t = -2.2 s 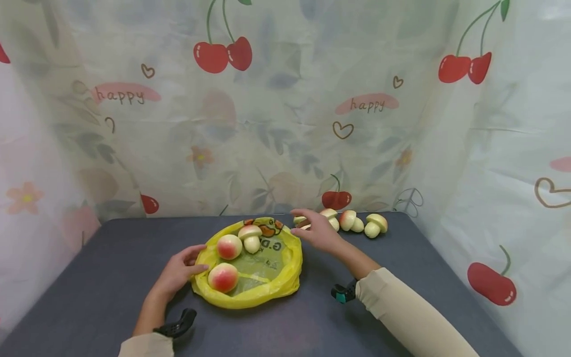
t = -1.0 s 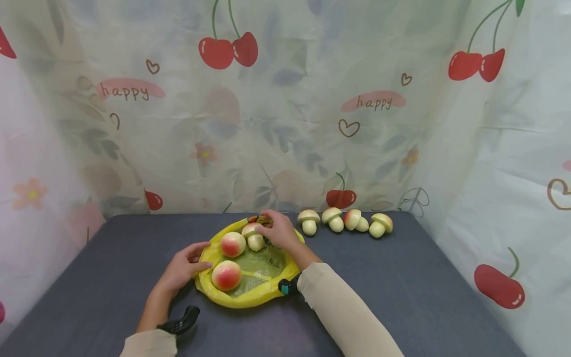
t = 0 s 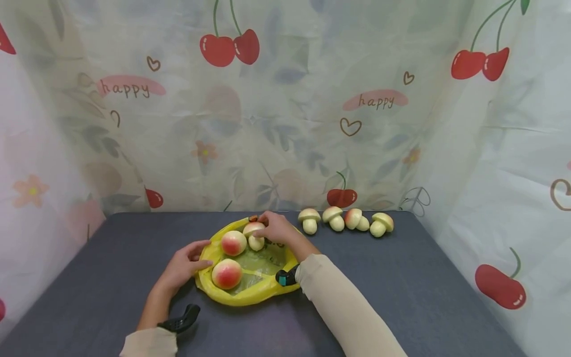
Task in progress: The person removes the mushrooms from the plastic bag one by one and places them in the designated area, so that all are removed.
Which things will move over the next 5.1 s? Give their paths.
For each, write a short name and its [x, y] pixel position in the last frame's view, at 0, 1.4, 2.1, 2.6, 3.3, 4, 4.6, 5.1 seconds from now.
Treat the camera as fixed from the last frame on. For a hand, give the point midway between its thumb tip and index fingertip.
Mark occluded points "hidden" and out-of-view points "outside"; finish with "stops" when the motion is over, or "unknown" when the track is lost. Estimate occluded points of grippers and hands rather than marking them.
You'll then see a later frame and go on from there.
toy mushroom with red-tinged cap: [255, 234] [271, 230] [301, 223] [315, 232] [320, 242] stops
right hand: [257, 226] [269, 221] [301, 215] [315, 223] [318, 232] [319, 231] [323, 224] [305, 210]

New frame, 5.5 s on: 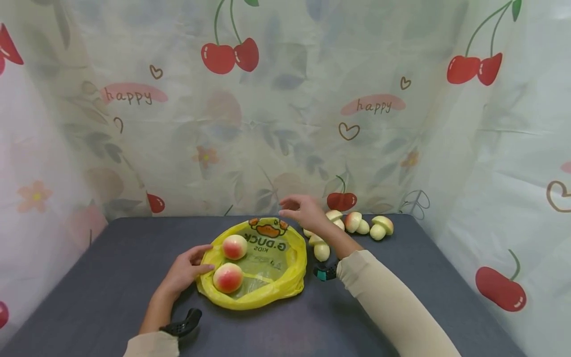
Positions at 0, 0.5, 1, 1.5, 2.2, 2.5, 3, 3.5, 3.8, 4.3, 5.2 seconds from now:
toy mushroom with red-tinged cap: [235, 248] [235, 248] [235, 248] [235, 248] [237, 248] [239, 244] [252, 238] [275, 233] [296, 229] [328, 227] [349, 247]
right hand: [279, 208] [255, 208] [244, 222] [236, 235] [236, 243] [239, 240] [252, 233] [276, 228] [294, 224] [326, 222] [346, 238]

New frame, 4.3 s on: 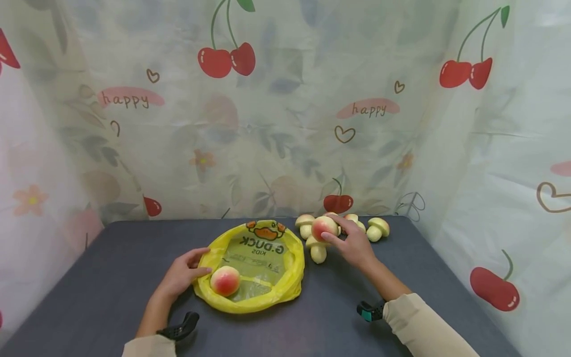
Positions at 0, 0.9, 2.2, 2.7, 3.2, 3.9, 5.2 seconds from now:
toy mushroom with red-tinged cap: [325, 229] [346, 248] [342, 250] [340, 244] stops
right hand: [323, 224] [342, 239] [342, 245] [339, 240] [337, 237] [338, 227] [275, 220]

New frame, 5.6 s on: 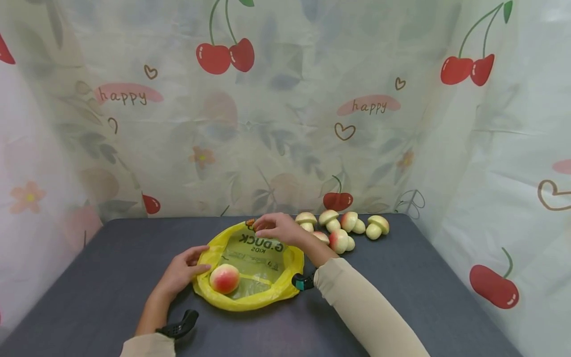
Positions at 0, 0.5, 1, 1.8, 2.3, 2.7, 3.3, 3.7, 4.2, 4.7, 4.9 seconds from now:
toy mushroom with red-tinged cap: [224, 279] [224, 279] [224, 279] [224, 283] [226, 284] [222, 282] [229, 273] [247, 259] [281, 233] [315, 229] [329, 229]
right hand: [257, 229] [242, 243] [228, 253] [224, 264] [233, 271] [233, 272] [241, 265] [258, 252] [291, 231] [323, 229] [336, 229]

